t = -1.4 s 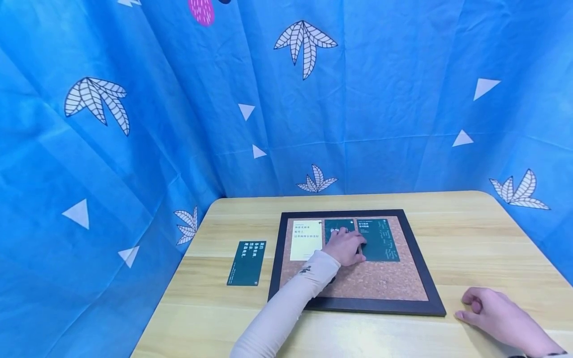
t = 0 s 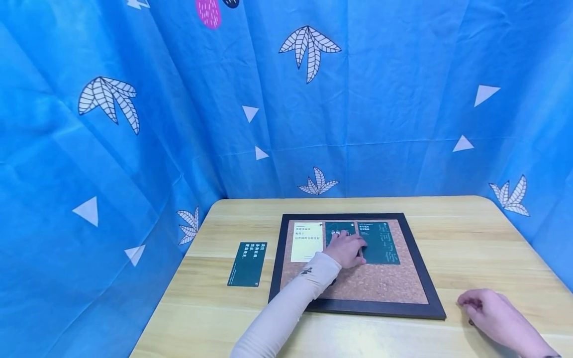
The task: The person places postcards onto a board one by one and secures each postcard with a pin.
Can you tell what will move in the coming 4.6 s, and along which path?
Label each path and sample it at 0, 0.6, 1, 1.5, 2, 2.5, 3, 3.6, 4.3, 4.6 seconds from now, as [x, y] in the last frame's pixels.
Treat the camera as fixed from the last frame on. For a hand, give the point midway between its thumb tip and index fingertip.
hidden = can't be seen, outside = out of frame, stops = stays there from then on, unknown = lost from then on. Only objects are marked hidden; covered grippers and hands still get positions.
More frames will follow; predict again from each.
small metal pin: hidden [450, 286] [440, 284] [433, 276] [424, 263] [421, 249] [413, 236] [404, 226] [392, 220] [387, 219]
right hand: [459, 306] [450, 292] [441, 286] [432, 279] [424, 265] [422, 251] [413, 238] [404, 228] [392, 222] [388, 221]

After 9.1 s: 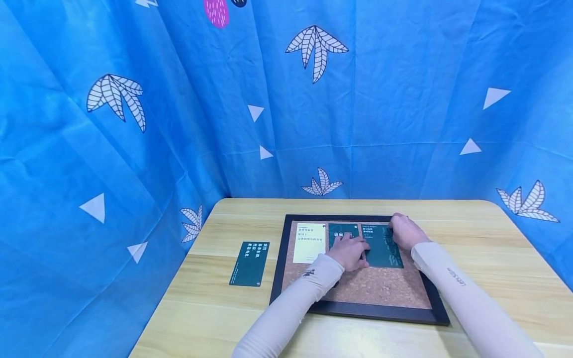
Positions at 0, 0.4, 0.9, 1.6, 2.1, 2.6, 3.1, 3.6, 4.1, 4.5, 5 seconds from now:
left hand: [368, 258] [368, 258] [368, 258] [368, 259] [368, 258] [368, 258] [368, 258] [368, 257] [369, 257] [365, 251] [345, 241]
right hand: [390, 231] [388, 233] [389, 232] [395, 225] [414, 238] [418, 246] stops

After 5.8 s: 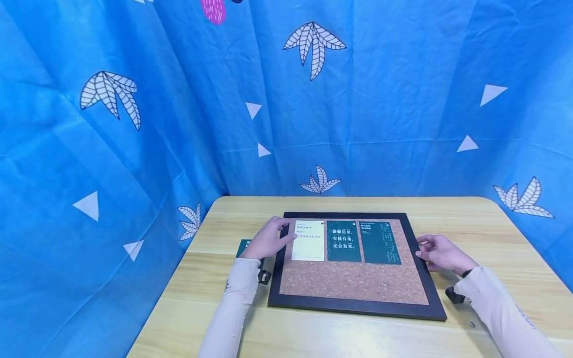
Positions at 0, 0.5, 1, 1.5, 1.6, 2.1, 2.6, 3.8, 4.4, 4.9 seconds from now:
dark green postcard with white text: [244, 249] [244, 249] [244, 249] [249, 261] [249, 262] [246, 268] [243, 271] [236, 271] [235, 271] [238, 264]
left hand: [291, 228] [266, 233] [250, 246] [243, 254] [242, 255] [243, 257] [234, 260] [219, 258] [216, 255] [218, 248]

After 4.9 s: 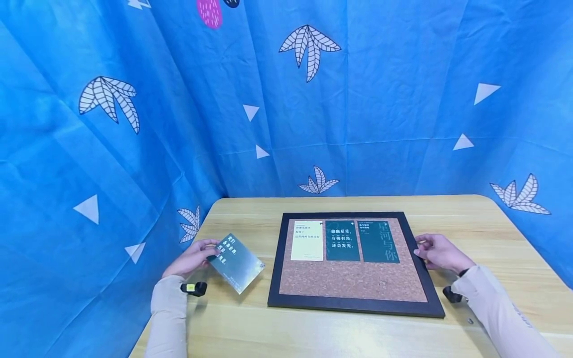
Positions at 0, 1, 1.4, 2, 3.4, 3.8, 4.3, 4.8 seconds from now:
dark green postcard with white text: [235, 264] [252, 253] [260, 249] [273, 247] [315, 252] [328, 263] [334, 272] [338, 277]
left hand: [217, 249] [230, 243] [237, 243] [248, 243] [288, 251] [302, 260] [309, 273] [309, 283]

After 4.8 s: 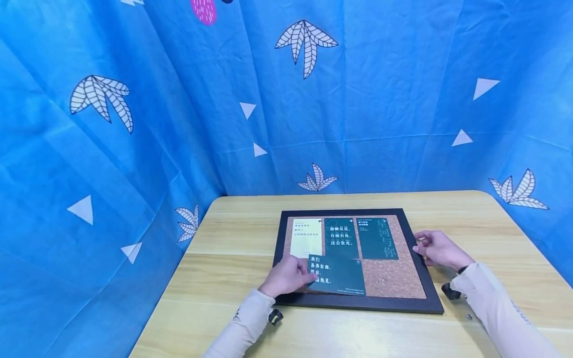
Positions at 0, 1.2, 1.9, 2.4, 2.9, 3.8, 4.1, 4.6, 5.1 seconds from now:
left hand: [308, 281] [313, 286] [315, 286] [316, 287] [317, 288] [320, 279] stops
right hand: [413, 243] [413, 243] [413, 243] [413, 243] [413, 243] [413, 243] [413, 243] [415, 245] [432, 260]

